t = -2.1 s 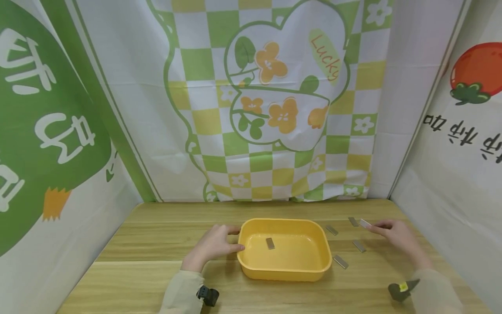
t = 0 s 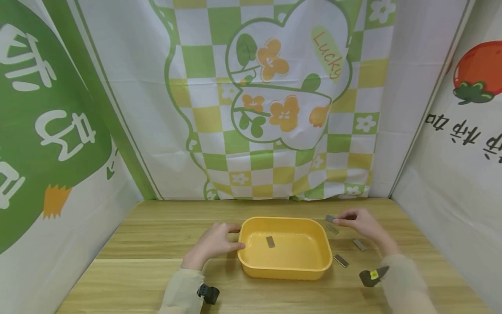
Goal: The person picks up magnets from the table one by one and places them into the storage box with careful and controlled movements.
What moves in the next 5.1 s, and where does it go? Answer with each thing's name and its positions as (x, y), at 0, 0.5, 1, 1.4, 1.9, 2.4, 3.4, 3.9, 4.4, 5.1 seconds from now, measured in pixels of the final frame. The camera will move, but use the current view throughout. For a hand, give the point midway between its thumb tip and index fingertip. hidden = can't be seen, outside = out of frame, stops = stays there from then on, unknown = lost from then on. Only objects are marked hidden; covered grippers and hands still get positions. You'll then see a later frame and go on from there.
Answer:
small silver bar magnet: (331, 219) (325, 218) (320, 218) (315, 219) (308, 220) (303, 221) (294, 223) (290, 229) (289, 234) (289, 244)
right hand: (326, 219) (321, 218) (315, 218) (310, 218) (305, 219) (299, 220) (290, 221) (288, 227) (287, 230) (285, 237)

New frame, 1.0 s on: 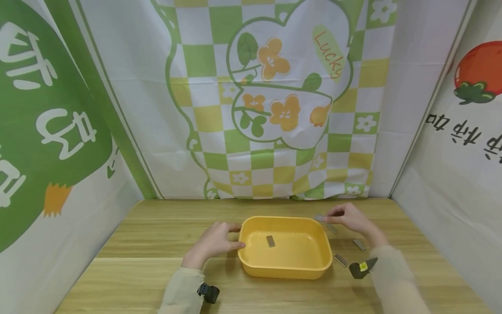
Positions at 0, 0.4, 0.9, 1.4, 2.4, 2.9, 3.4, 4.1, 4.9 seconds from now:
small silver bar magnet: (320, 218) (315, 219) (309, 219) (303, 221) (295, 223) (290, 229) (290, 234) (289, 244) (276, 251)
right hand: (315, 217) (311, 217) (305, 218) (299, 219) (291, 221) (288, 226) (288, 229) (285, 236) (290, 223)

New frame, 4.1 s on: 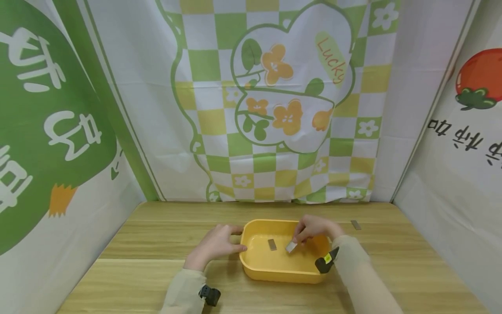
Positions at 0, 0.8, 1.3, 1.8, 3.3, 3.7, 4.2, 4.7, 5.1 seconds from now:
small silver bar magnet: (291, 247) (277, 254) stops
right hand: (287, 240) (292, 226) (297, 223) (302, 221) (328, 218) (334, 218) (340, 218) (346, 221) (349, 222)

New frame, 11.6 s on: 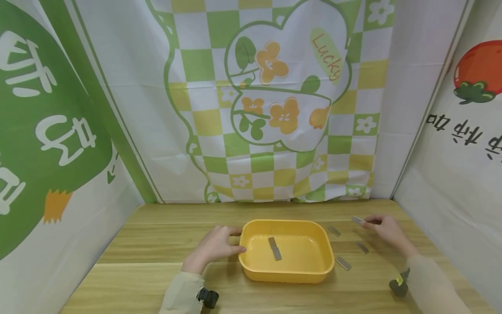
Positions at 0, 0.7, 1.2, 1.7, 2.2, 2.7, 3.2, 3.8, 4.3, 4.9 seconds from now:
small silver bar magnet: (358, 221) (353, 220) (350, 219) (346, 220) (343, 220) (336, 219) (330, 221) (324, 223) (319, 223) (311, 224)
right hand: (352, 221) (348, 220) (344, 220) (341, 220) (336, 219) (332, 219) (326, 220) (320, 221) (315, 221) (308, 221)

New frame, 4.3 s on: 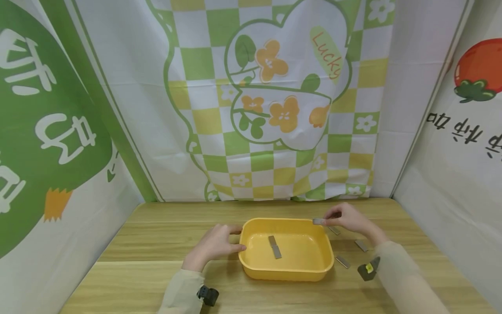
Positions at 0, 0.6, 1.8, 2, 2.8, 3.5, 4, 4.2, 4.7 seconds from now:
small silver bar magnet: (318, 222) (310, 222) (295, 225) (295, 225) (290, 234) (275, 246) stops
right hand: (314, 220) (307, 220) (295, 223) (294, 224) (290, 230) (289, 232) (294, 223) (296, 222) (300, 220)

